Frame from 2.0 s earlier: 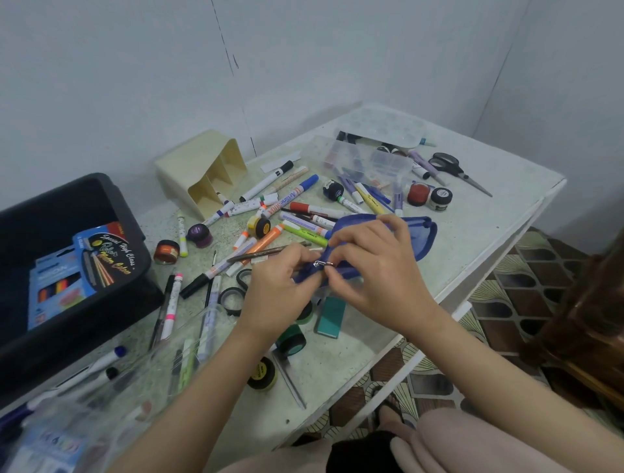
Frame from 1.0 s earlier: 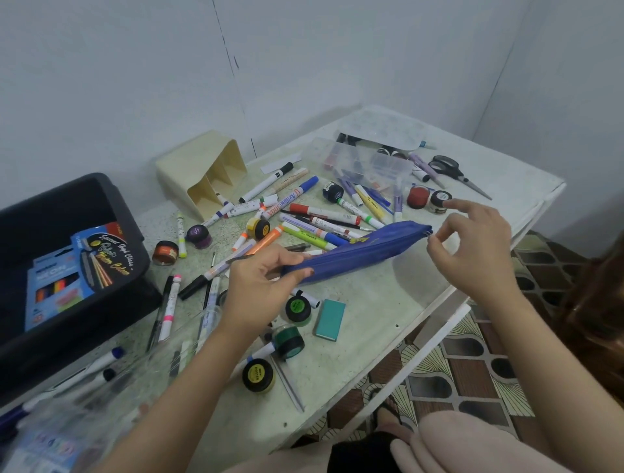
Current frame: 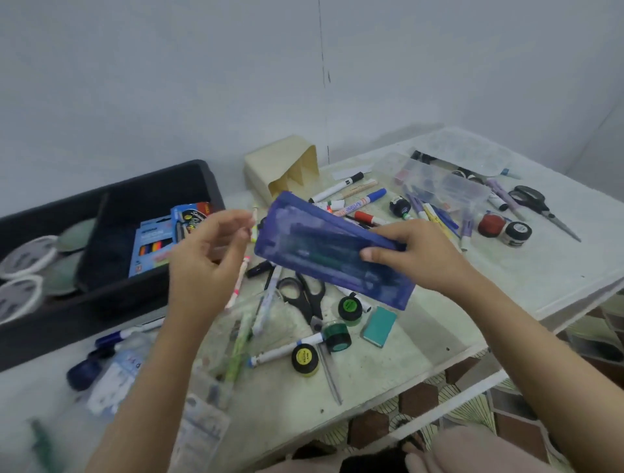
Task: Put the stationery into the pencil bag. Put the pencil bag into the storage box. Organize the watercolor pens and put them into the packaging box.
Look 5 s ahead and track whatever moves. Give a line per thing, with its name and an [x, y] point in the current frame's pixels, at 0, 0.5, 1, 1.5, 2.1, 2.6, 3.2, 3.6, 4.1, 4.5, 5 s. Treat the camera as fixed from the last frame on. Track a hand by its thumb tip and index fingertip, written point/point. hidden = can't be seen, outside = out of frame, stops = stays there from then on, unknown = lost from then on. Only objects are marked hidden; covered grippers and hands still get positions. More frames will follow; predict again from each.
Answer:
translucent blue pencil bag: [333, 251] [197, 208] [172, 232] [152, 242] stops
clear hinged marker box with labels: [161, 405] [161, 405] [161, 405] [161, 405] [161, 405] [149, 415] [244, 335] [373, 277] [454, 252] [483, 284] [487, 289]
left hand: [245, 227]/[254, 214] [135, 299]/[134, 289] [119, 311]/[118, 284] [116, 311]/[112, 281] [123, 337]/[124, 310] [114, 347]/[120, 323] [193, 261]/[215, 260] [304, 279]/[311, 246] [376, 271]/[386, 270] [406, 311]/[424, 314] [399, 287]/[397, 262]
right hand: [359, 250]/[352, 243] [206, 202]/[198, 199] [177, 228]/[175, 224] [156, 250]/[169, 242] [195, 309]/[188, 311] [193, 388]/[185, 346] [278, 264]/[240, 207] [428, 217]/[375, 166] [504, 277]/[492, 261] [532, 312]/[519, 294] [519, 258]/[504, 248]

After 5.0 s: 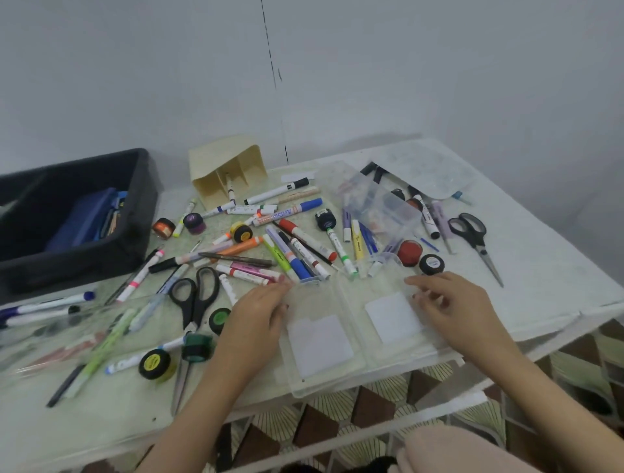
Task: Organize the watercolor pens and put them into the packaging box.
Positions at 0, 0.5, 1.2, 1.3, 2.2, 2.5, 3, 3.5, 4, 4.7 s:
white marker with brown band: [310, 258] [310, 258] [317, 268] [316, 268] [304, 271] [295, 337] [296, 359] [295, 357] [297, 356] [299, 353]
white marker with light green band: [341, 252] [341, 252] [356, 219] [373, 223] [381, 275] [380, 274] [380, 275] [381, 275] [381, 273] [309, 345]
left hand: [282, 307]/[290, 280] [279, 311]/[293, 292] [308, 248]/[304, 257] [311, 243]/[300, 256] [303, 267]/[303, 262] [301, 326]/[284, 291] [307, 341]/[291, 298] [306, 359]/[293, 304] [309, 360]/[286, 301] [294, 350]/[291, 307]
right hand: [418, 297]/[405, 284] [411, 286]/[402, 280] [363, 236]/[368, 240] [375, 248]/[382, 253] [391, 297]/[400, 298] [391, 298]/[401, 299] [391, 298]/[399, 298] [391, 297]/[401, 297] [390, 296]/[399, 295] [307, 351]/[302, 322]

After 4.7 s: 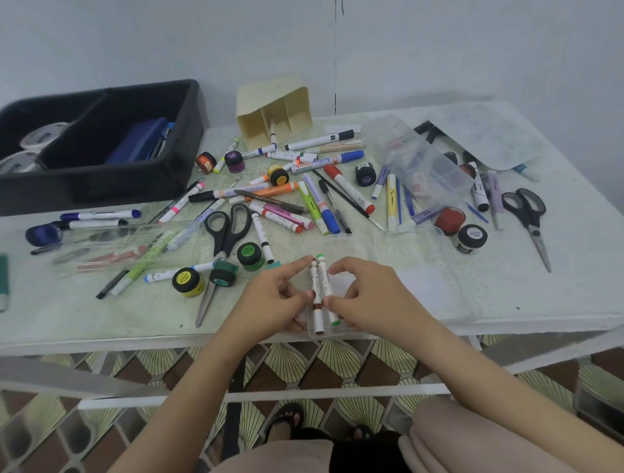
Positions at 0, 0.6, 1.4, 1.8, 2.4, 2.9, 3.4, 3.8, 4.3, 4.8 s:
white marker with red band: [276, 218] [276, 218] [276, 218] [279, 219] [283, 220] [324, 199] [410, 208] [410, 263] [348, 290] [343, 294]
left hand: [312, 292]/[316, 253] [312, 292]/[314, 253] [312, 283]/[318, 252] [317, 208]/[309, 200] [284, 229]/[293, 217] [319, 183]/[320, 174] [328, 204]/[336, 198] [341, 242]/[352, 223] [327, 347]/[325, 236] [326, 342]/[319, 229]
right hand: [325, 294]/[324, 268] [320, 303]/[318, 241] [330, 258]/[324, 250] [347, 215]/[354, 205] [391, 200]/[392, 193] [350, 225]/[348, 211] [395, 237]/[401, 222] [405, 262]/[418, 218] [340, 276]/[347, 241] [332, 281]/[337, 237]

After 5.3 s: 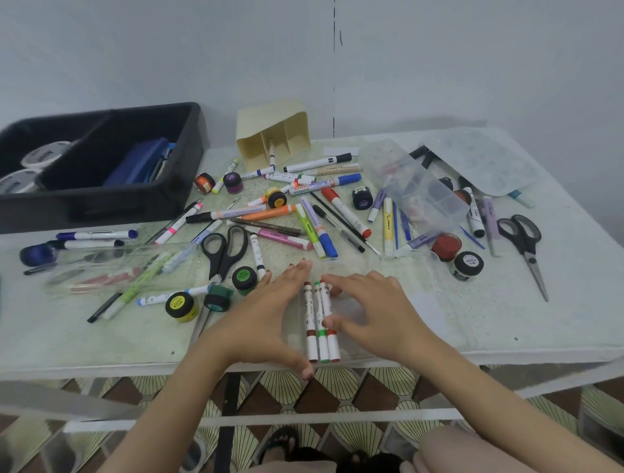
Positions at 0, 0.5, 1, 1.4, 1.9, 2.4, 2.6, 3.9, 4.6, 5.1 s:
white marker with dark green band: [291, 178] [291, 178] [291, 178] [291, 178] [285, 173] [310, 149] [334, 210] [344, 322] stops
white marker with orange band: [269, 196] [269, 196] [269, 196] [269, 196] [267, 192] [260, 168] [279, 205] [322, 279] [359, 318] [358, 322]
left hand: [317, 375]/[317, 258] [319, 378]/[316, 261] [323, 344]/[315, 244] [247, 190]/[256, 183] [261, 196]/[266, 193] [263, 178]/[261, 171] [281, 213]/[277, 191] [325, 291]/[322, 232] [330, 374]/[318, 265] [329, 375]/[319, 264]
right hand: [323, 316]/[316, 270] [332, 315]/[319, 269] [313, 301]/[312, 269] [314, 163]/[308, 165] [297, 167]/[291, 166] [316, 169]/[317, 157] [324, 222]/[336, 153] [338, 266]/[338, 249] [346, 292]/[344, 269] [347, 305]/[338, 269]

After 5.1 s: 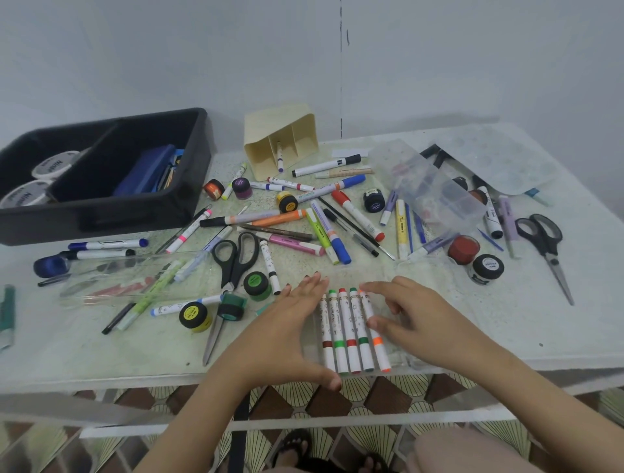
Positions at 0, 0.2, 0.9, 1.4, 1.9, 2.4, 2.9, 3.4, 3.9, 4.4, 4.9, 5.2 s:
white marker with dark blue band: [266, 186] [266, 186] [266, 186] [266, 186] [268, 188] [271, 192] [335, 230] [381, 318] [379, 327] stops
white marker with magenta band: [291, 184] [291, 184] [291, 184] [291, 184] [288, 168] [353, 189] [426, 286] [436, 310] [430, 318] [420, 317] [408, 322] [408, 323]
left hand: [349, 387]/[333, 271] [349, 387]/[333, 273] [346, 385]/[333, 271] [265, 208]/[269, 201] [257, 185]/[258, 190] [266, 185]/[270, 188] [341, 235]/[329, 198] [394, 326]/[382, 260] [393, 325]/[379, 266] [392, 324]/[382, 268] [397, 350]/[385, 282] [397, 361]/[381, 285]
right hand: [364, 313]/[353, 275] [359, 310]/[351, 271] [362, 339]/[350, 275] [322, 204]/[333, 215] [298, 168]/[308, 174] [353, 207]/[357, 207] [417, 295]/[418, 237] [424, 313]/[425, 257] [418, 321]/[412, 265] [406, 319]/[408, 259] [403, 322]/[388, 288] [403, 318]/[391, 269]

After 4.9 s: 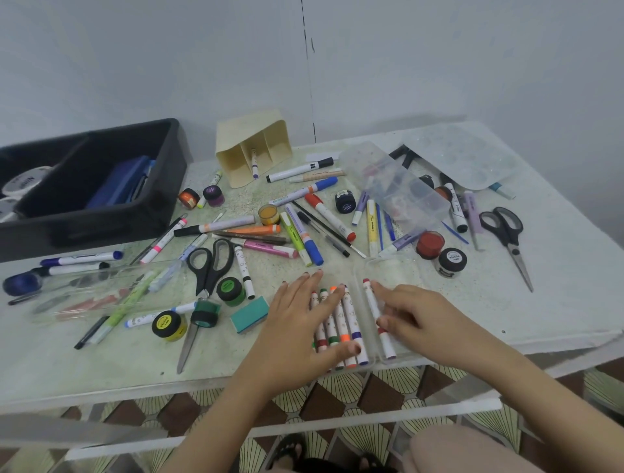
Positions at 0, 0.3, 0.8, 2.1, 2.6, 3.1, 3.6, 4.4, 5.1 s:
white marker with purple band: [254, 165] [254, 165] [254, 165] [261, 166] [276, 184] [355, 267] [397, 313] [393, 319] [393, 319]
white marker with yellow band: [210, 190] [210, 190] [210, 190] [214, 183] [208, 194] [242, 186] [348, 298] [368, 305] [401, 318]
left hand: [362, 345]/[352, 279] [362, 355]/[348, 282] [360, 348]/[348, 280] [209, 177]/[204, 182] [205, 187]/[209, 191] [234, 173]/[231, 162] [345, 283]/[344, 247] [367, 289]/[361, 256] [375, 380]/[361, 274]
right hand: [372, 317]/[357, 285] [372, 314]/[359, 267] [370, 312]/[357, 270] [256, 167]/[260, 167] [269, 177]/[271, 152] [349, 259]/[339, 227] [383, 308]/[383, 269] [361, 313]/[362, 279] [389, 322]/[385, 276]

